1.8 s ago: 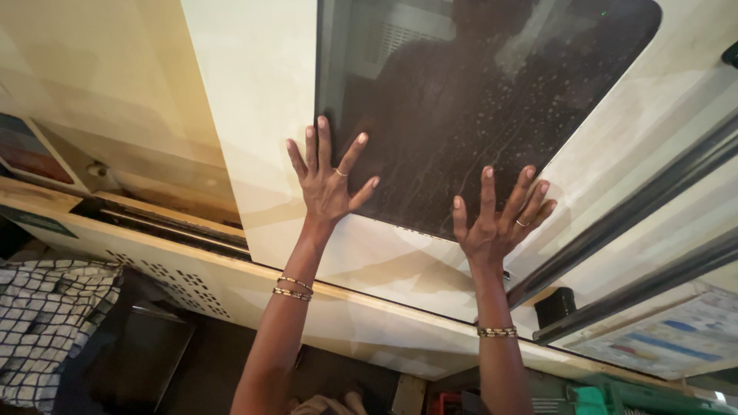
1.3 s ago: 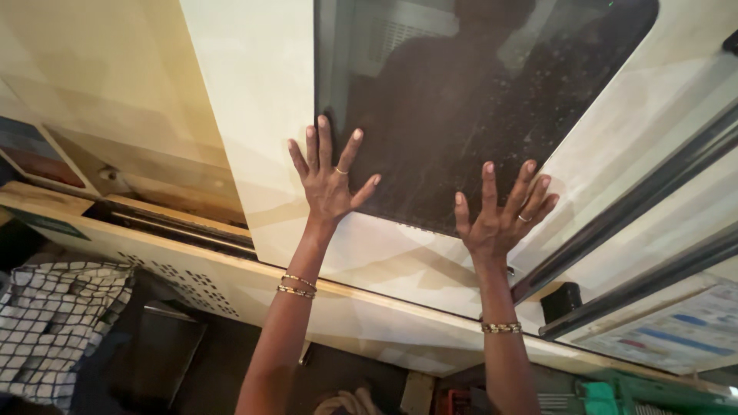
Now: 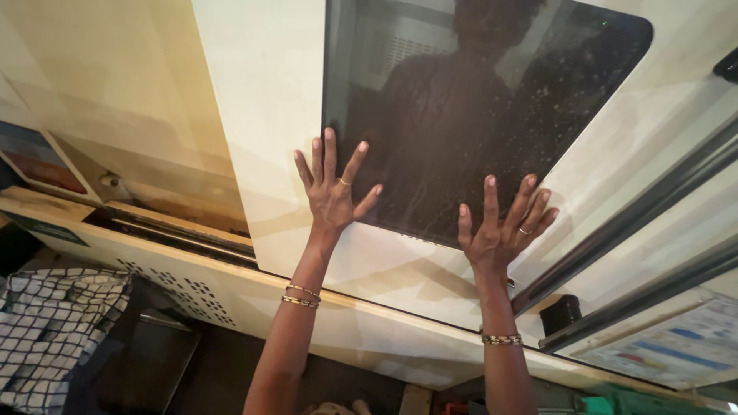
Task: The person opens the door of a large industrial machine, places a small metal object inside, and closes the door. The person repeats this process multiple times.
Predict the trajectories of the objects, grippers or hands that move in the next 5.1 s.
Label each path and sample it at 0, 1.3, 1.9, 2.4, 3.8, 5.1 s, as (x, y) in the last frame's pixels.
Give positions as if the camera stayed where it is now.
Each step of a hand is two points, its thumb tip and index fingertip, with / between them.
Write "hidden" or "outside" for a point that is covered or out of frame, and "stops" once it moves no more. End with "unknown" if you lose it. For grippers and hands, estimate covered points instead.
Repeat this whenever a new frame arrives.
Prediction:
left hand: (381, 182)/(364, 145) (379, 180)/(361, 142) (375, 180)/(357, 141) (377, 178)/(360, 142) (377, 177)/(361, 142) (360, 180)/(346, 145)
right hand: (466, 204)/(490, 177) (463, 201)/(486, 175) (460, 201)/(482, 175) (462, 200)/(484, 173) (460, 199)/(482, 173) (455, 205)/(474, 178)

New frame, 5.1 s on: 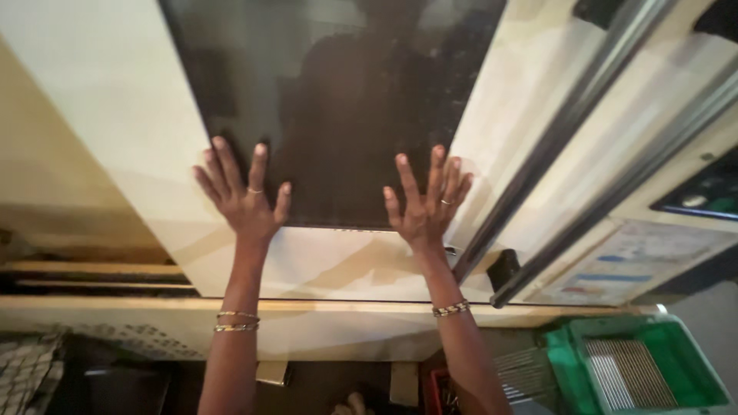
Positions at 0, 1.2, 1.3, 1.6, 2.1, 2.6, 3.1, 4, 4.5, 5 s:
left hand: (286, 181)/(260, 147) (291, 179)/(268, 145) (293, 177)/(271, 144) (298, 175)/(277, 144) (299, 176)/(280, 144) (301, 175)/(282, 144) (301, 175)/(282, 144) (282, 182)/(261, 145) (278, 184)/(260, 148) (289, 183)/(279, 156)
right hand: (389, 187)/(402, 156) (392, 187)/(404, 158) (393, 185)/(406, 155) (397, 184)/(409, 155) (398, 185)/(412, 155) (400, 185)/(415, 155) (401, 186)/(416, 155) (456, 202)/(515, 200) (471, 208)/(481, 198) (478, 245)/(476, 243)

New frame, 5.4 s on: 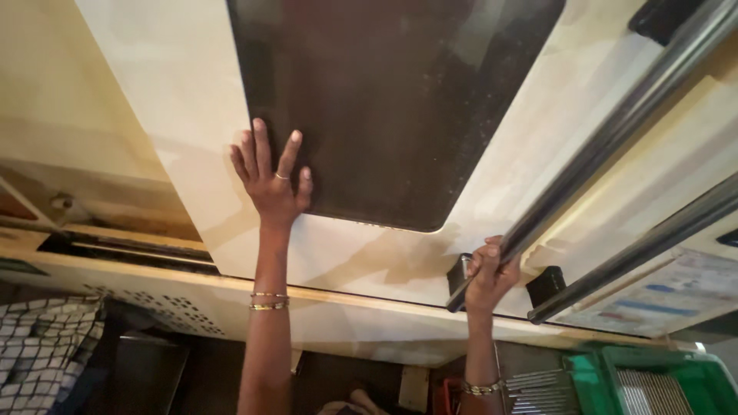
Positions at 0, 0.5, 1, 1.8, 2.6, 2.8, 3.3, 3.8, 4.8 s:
cream sliding machine door with dark window: (386, 90) (314, 84) (247, 79) (95, 46) outside (95, 7) (100, 3) outside hidden
small thin metal rod: hidden hidden hidden hidden hidden hidden (423, 124) (431, 203) hidden
left hand: (304, 165)/(296, 134) (238, 157)/(217, 123) (227, 171)/(177, 146) (333, 146)/(318, 140) (344, 145)/(319, 136) (332, 139)/(305, 127) (318, 146)/(294, 136) (314, 141)/(292, 132) unknown
right hand: (493, 245)/(489, 242) (424, 237)/(424, 234) (367, 233)/(371, 233) (312, 247)/(313, 237) (395, 104)/(388, 107) (380, 97)/(373, 97) (442, 109)/(436, 112) (426, 198)/(425, 188) (449, 361)/(449, 342)

